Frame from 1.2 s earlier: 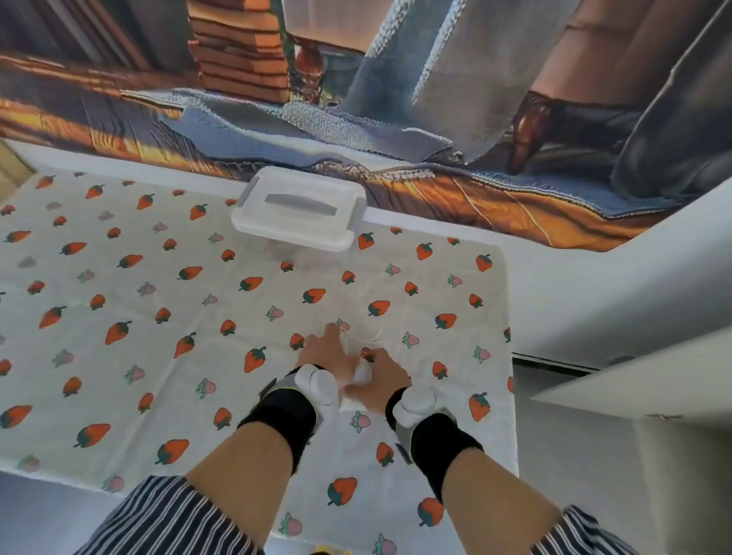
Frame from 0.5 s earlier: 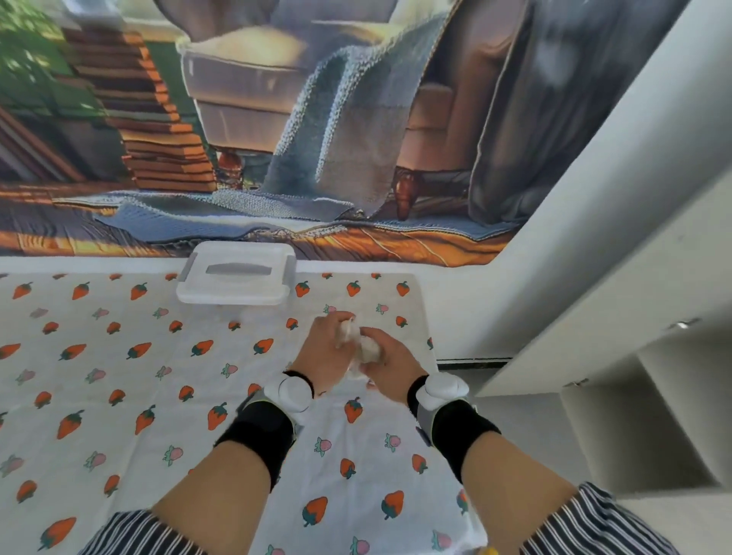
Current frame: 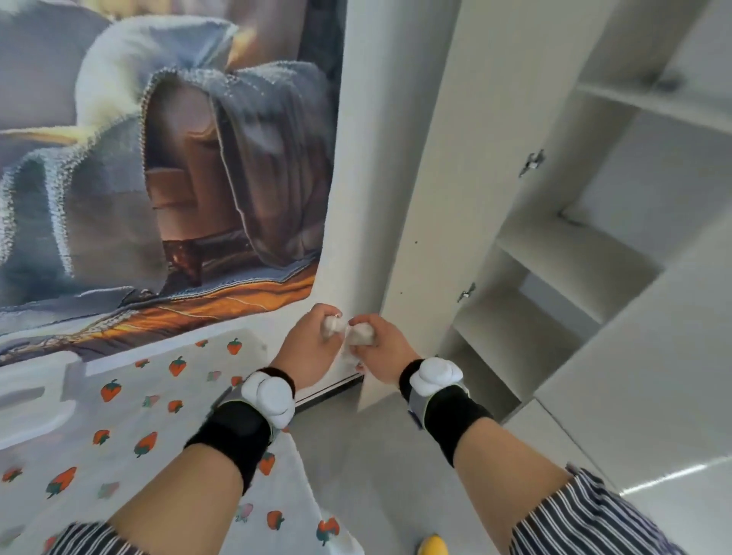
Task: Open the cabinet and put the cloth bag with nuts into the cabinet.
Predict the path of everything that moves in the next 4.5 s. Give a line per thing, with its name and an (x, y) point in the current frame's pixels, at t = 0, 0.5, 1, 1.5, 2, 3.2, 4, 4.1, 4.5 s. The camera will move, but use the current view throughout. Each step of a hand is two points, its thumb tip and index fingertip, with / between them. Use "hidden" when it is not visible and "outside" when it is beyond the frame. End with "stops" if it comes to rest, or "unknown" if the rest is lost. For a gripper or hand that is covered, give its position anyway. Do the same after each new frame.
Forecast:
small white cloth bag: (360, 334) (490, 303) (504, 300) (516, 300) (531, 293) (521, 296) stops
small white cloth bag: (333, 325) (478, 290) (498, 284) (501, 291) (511, 297) (486, 309) (452, 346) (453, 349) (457, 358)
left hand: (341, 331)/(340, 316) (478, 297)/(479, 287) (498, 292)/(501, 282) (501, 295)/(505, 288) (509, 299)/(512, 293) (486, 314)/(485, 306) (458, 353)/(454, 345) (456, 357)/(454, 351) (453, 367)/(455, 357)
right hand: (361, 348)/(351, 330) (492, 311)/(485, 298) (501, 303)/(501, 292) (512, 302)/(516, 294) (523, 295)/(531, 291) (493, 292)/(495, 288) (454, 339)/(459, 332) (451, 347)/(459, 339) (451, 361)/(451, 358)

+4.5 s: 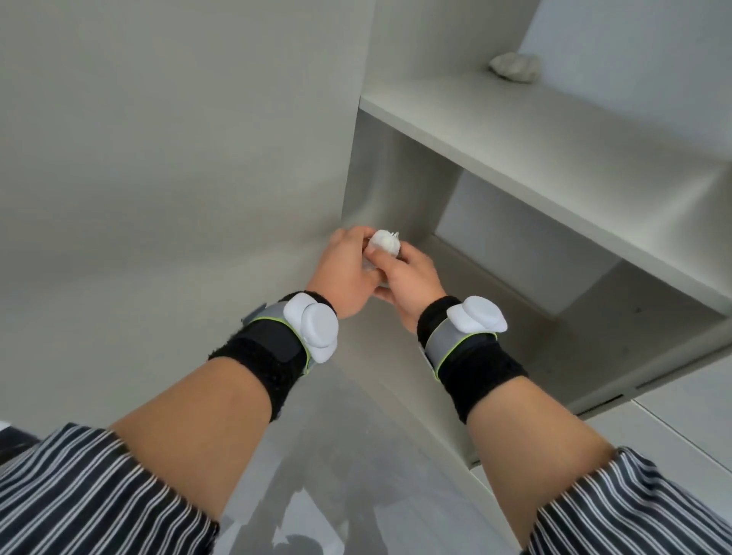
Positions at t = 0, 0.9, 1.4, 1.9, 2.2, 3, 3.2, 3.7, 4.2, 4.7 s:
small white cloth bag: (384, 243) (436, 241) (432, 242) (428, 244) (424, 246) hidden hidden hidden hidden hidden
left hand: (376, 271)/(377, 242) (406, 284)/(406, 260) (399, 281)/(399, 262) (389, 278)/(388, 271) (378, 281)/(379, 280) unknown
right hand: (367, 254)/(367, 248) (429, 247)/(430, 248) unknown

